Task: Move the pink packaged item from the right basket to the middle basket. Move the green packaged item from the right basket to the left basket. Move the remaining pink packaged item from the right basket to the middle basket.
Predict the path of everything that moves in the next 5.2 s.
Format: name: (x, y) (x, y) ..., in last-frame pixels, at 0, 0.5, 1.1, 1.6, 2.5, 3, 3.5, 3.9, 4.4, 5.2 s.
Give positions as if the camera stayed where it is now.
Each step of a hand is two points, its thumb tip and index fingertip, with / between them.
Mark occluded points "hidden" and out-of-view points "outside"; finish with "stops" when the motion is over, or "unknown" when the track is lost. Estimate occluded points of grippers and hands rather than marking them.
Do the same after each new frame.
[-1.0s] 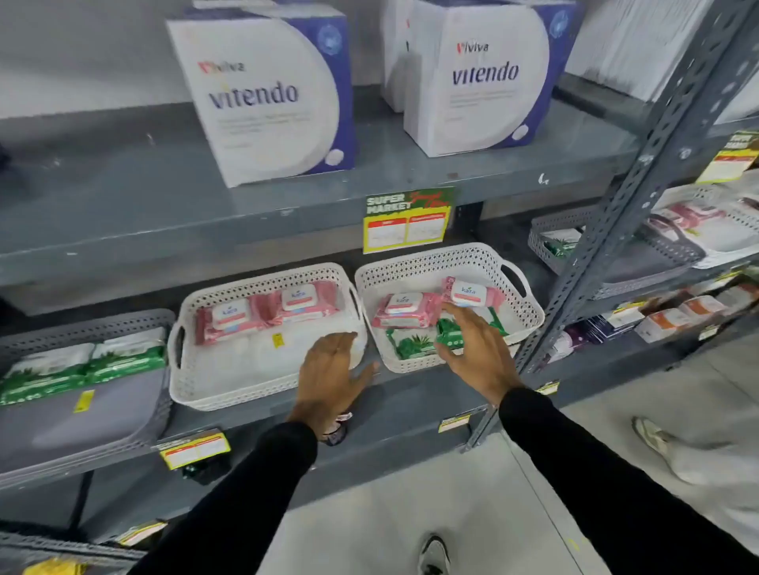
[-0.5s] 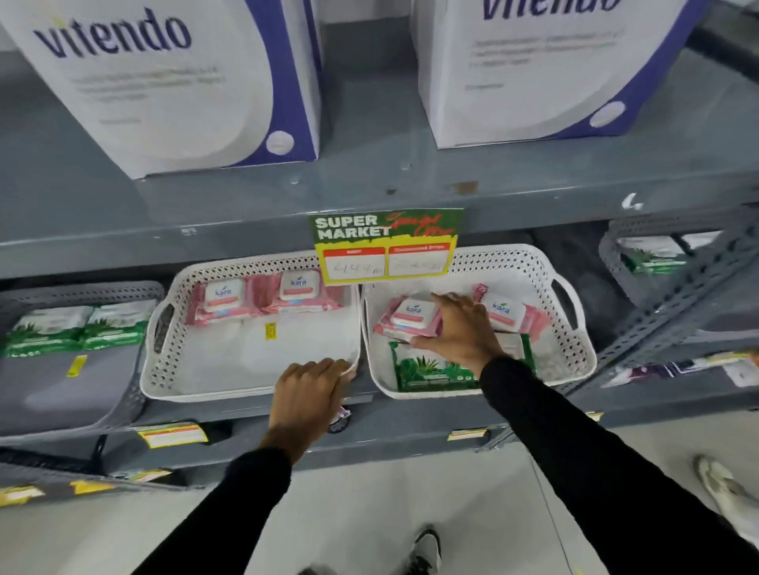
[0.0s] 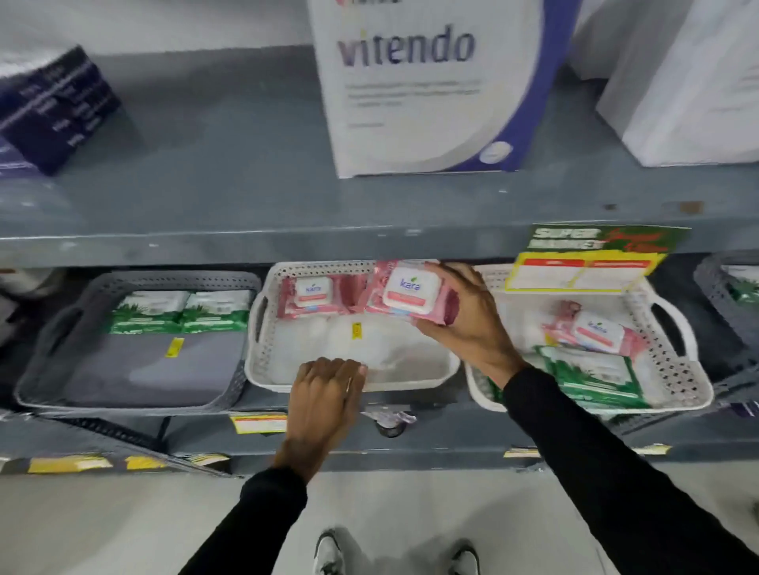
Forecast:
pink Kara wipes pack: (409, 292) (308, 328) (311, 334) stops
green aloe wipes pack: (593, 376) (593, 376) (593, 376) (576, 361) (187, 331) (200, 334) stops
green aloe wipes pack: (522, 377) (522, 377) (522, 377) (522, 377) (522, 377) (522, 377) (522, 377) (523, 365) (283, 303) (119, 343)
left hand: (358, 366)/(356, 378) (308, 380)/(307, 390) (437, 381)/(429, 383) (453, 371)/(442, 387) (143, 384)/(152, 396) (231, 363)/(239, 360) (447, 386)/(443, 379) (447, 379)/(445, 372) (257, 363)/(270, 354) (126, 383)/(139, 390)
right hand: (416, 323)/(426, 273) (326, 351)/(315, 308) (513, 394)/(510, 329) (588, 400)/(579, 342) (187, 363)/(193, 310) (277, 339)/(285, 293) (540, 400)/(533, 345) (534, 391)/(527, 339) (281, 337)/(289, 281) (132, 353)/(121, 299)

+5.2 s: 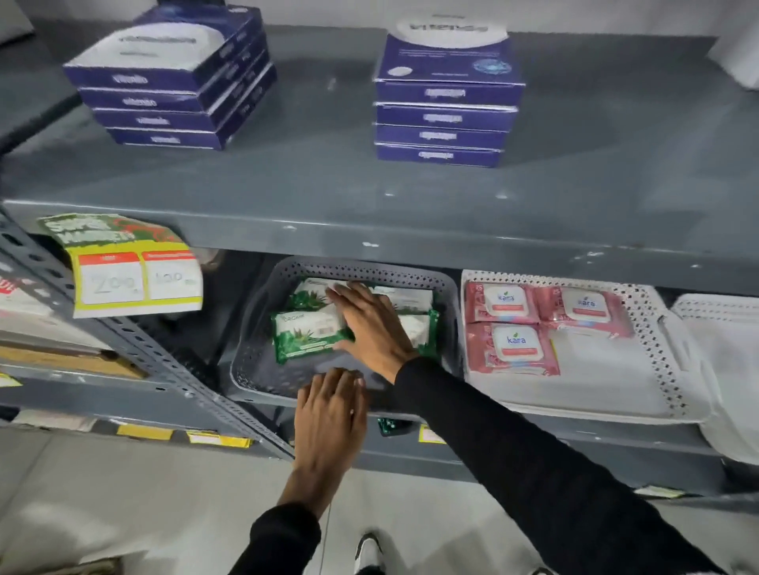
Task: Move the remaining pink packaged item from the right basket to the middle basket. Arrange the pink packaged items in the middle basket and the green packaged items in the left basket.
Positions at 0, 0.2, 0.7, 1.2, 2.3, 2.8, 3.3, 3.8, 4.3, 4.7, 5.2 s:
green aloe wipes pack: (403, 333) (403, 333) (403, 333) (403, 333) (403, 333) (403, 333) (403, 333) (403, 333) (390, 334) (391, 346) (388, 346)
pink Kara wipes pack: outside outside outside outside (595, 346) (593, 355) stops
left hand: (356, 382)/(356, 388) (447, 373)/(446, 371) (725, 424)/(691, 399) (709, 416)/(678, 396) (547, 381)/(539, 333) (516, 373)/(526, 333) (546, 322)/(531, 294) (504, 307)/(499, 284) (312, 344)/(321, 299) (309, 352)/(327, 310) (340, 308)/(344, 284)
right hand: (336, 346)/(331, 289) (447, 332)/(454, 280) outside outside (599, 380)/(599, 321) (599, 380)/(594, 331) (586, 322)/(588, 296) (515, 308)/(519, 273) (387, 363)/(383, 314) (395, 368)/(382, 322) (373, 314)/(393, 287)

